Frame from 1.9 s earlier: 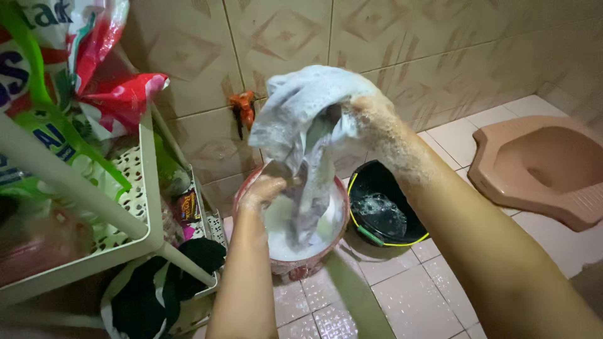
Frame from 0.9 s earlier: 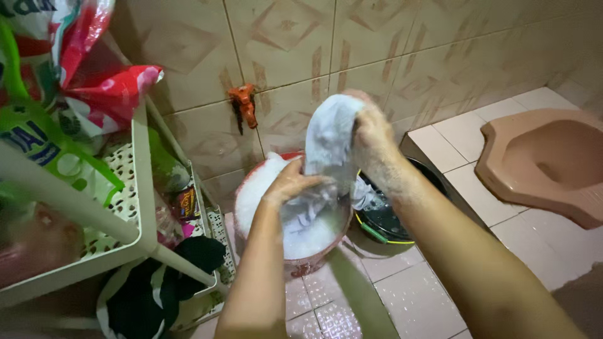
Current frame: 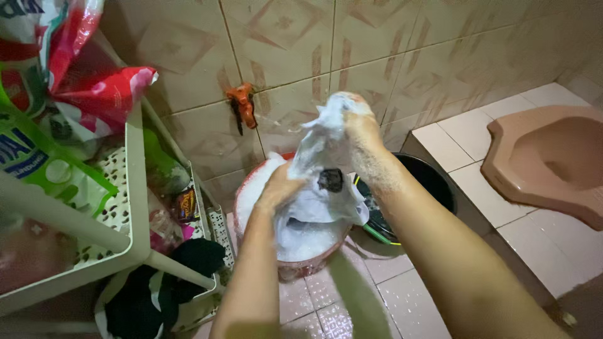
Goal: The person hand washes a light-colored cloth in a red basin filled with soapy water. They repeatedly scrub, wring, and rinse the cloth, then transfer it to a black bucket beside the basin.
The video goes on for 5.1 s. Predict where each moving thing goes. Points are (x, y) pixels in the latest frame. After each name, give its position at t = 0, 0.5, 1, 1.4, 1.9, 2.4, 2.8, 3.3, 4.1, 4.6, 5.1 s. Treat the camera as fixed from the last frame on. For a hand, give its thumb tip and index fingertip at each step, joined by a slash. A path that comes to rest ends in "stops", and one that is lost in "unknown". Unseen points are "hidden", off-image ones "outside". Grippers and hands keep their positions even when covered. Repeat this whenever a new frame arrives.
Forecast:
light blue cloth: (322, 169) (321, 199) (302, 202) (293, 199) (307, 198) (309, 197) (312, 160) (300, 185) (312, 156) (292, 201) (304, 197)
left hand: (308, 180)/(301, 161) (311, 160)/(318, 157) (301, 152)/(307, 154) (279, 187)/(264, 170) (289, 244)/(281, 231) (303, 216)/(303, 206) (296, 154)/(301, 150) (297, 157)/(299, 154) (309, 180)/(309, 170) (300, 167)/(308, 158) (304, 165)/(300, 158)
right hand: (339, 114)/(337, 95) (301, 159)/(304, 176) (303, 158)/(314, 151) (305, 175)/(307, 164) (310, 238)/(314, 231) (309, 147)/(305, 142) (320, 95)/(311, 90) (300, 163)/(307, 157) (310, 127)/(307, 110) (283, 177)/(292, 165) (294, 161)/(298, 140)

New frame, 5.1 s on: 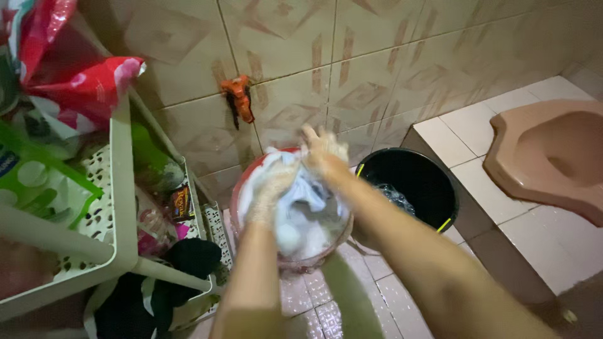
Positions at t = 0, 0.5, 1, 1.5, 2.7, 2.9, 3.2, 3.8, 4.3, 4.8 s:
light blue cloth: (303, 193) (304, 153) (299, 187) (300, 200) (302, 184) (303, 187) (309, 182) (300, 157) (307, 182) (305, 189)
left hand: (304, 160)/(300, 152) (305, 169)/(299, 151) (296, 149)/(298, 144) (305, 157)/(296, 155) (293, 153)/(298, 146) (297, 155)/(298, 146) (292, 150)/(285, 135) (291, 135)/(294, 131) (304, 141)/(306, 139) (283, 174)/(278, 170)
right hand: (294, 156)/(297, 133) (299, 126)/(300, 99) (276, 152)/(293, 135) (293, 160)/(304, 137) (274, 159)/(287, 151) (301, 142)/(310, 137) (296, 170)/(293, 153) (279, 138)/(292, 100) (287, 151)/(290, 141) (303, 157)/(307, 152)

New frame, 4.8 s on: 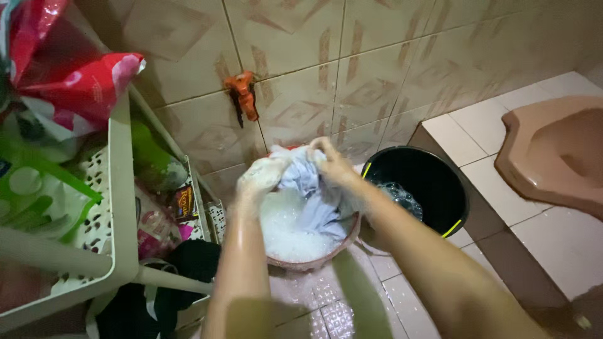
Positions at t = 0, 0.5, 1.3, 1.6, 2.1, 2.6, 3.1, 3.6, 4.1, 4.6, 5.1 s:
light blue cloth: (309, 188) (310, 197) (303, 190) (298, 111) (274, 191) (305, 191) (296, 195) (311, 185) (299, 198) (297, 202) (313, 235)
left hand: (287, 173)/(282, 168) (304, 225)/(299, 221) (306, 213)/(307, 214) (331, 178)/(341, 180) (264, 146)/(276, 145) (297, 151)/(310, 151) (266, 141)/(280, 141) unknown
right hand: (308, 155)/(312, 150) (312, 227)/(317, 223) (316, 178)/(309, 169) (322, 83)/(313, 69) (316, 193)/(322, 197) (309, 142)/(297, 142) (313, 186)/(313, 170) (311, 168)/(316, 138) (328, 197)/(308, 171) (298, 220)/(294, 203) (311, 230)/(300, 219)

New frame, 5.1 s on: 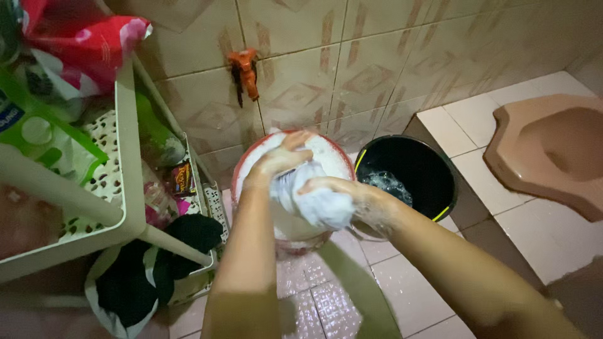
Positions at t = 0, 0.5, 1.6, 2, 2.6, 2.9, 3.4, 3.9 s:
light blue cloth: (313, 196) (306, 132) (321, 166) (406, 141) (397, 175) stops
white cloth: hidden hidden hidden hidden hidden (291, 195) (293, 153) (312, 111)
left hand: (303, 132)/(306, 137) (250, 125)/(281, 97) (314, 130)/(289, 126) (322, 150)/(296, 138) (294, 215)/(284, 204) (285, 188)/(286, 182) (280, 154)/(277, 134) (311, 138)/(303, 130)
right hand: (307, 205)/(296, 196) (324, 122)/(304, 115) (294, 189)/(298, 172) (383, 173)/(392, 155) (338, 186)/(335, 174) (295, 207)/(296, 195) (326, 114)/(318, 116) (336, 41)/(330, 45)

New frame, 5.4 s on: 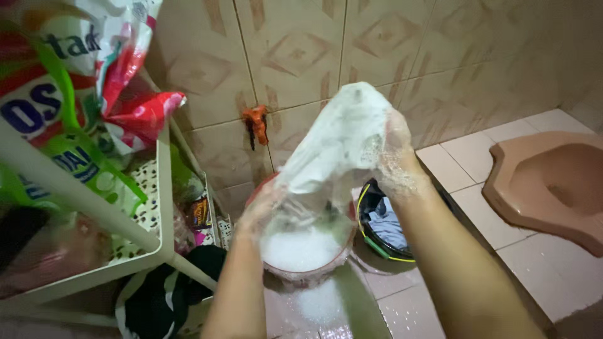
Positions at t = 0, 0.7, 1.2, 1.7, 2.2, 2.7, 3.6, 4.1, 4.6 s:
white cloth: (334, 151) (302, 225) (316, 206) (314, 180) (297, 220) (321, 204) (321, 212) (328, 208) (348, 189)
left hand: (288, 186)/(293, 178) (298, 190)/(306, 191) (317, 189)/(312, 173) (295, 178)/(302, 179) (296, 192)/(305, 190) (319, 191)/(312, 186) (311, 193)/(325, 196) (339, 197)/(332, 190) (317, 189)/(324, 194)
right hand: (370, 117)/(351, 104) (306, 228)/(313, 204) (323, 217)/(322, 201) (346, 132)/(334, 130) (293, 211)/(301, 212) (318, 206)/(317, 196) (319, 197)/(325, 206) (334, 213)/(333, 185) (378, 161)/(371, 156)

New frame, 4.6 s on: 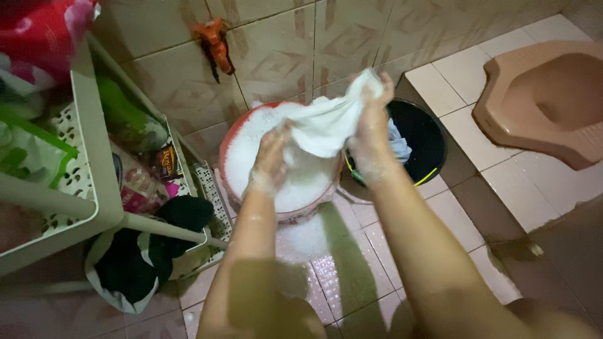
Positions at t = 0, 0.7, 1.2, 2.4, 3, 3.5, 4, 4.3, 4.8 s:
white cloth: (328, 121) (312, 156) (329, 106) (280, 151) (289, 158) (274, 157) (289, 155) (274, 148) (300, 121)
left hand: (293, 123)/(302, 129) (303, 130)/(311, 133) (305, 134)/(304, 131) (250, 143)/(238, 132) (290, 162)/(294, 133) (287, 121)/(282, 108) (285, 131)/(282, 122) (248, 129)/(238, 120) (289, 150)/(284, 140)
right hand: (363, 83)/(354, 78) (307, 137)/(306, 134) (354, 78)/(344, 71) (302, 153)/(309, 136) (314, 151)/(312, 143) (275, 130)/(278, 105) (293, 131)/(306, 114) (295, 162)/(310, 133) (303, 119)/(305, 95)

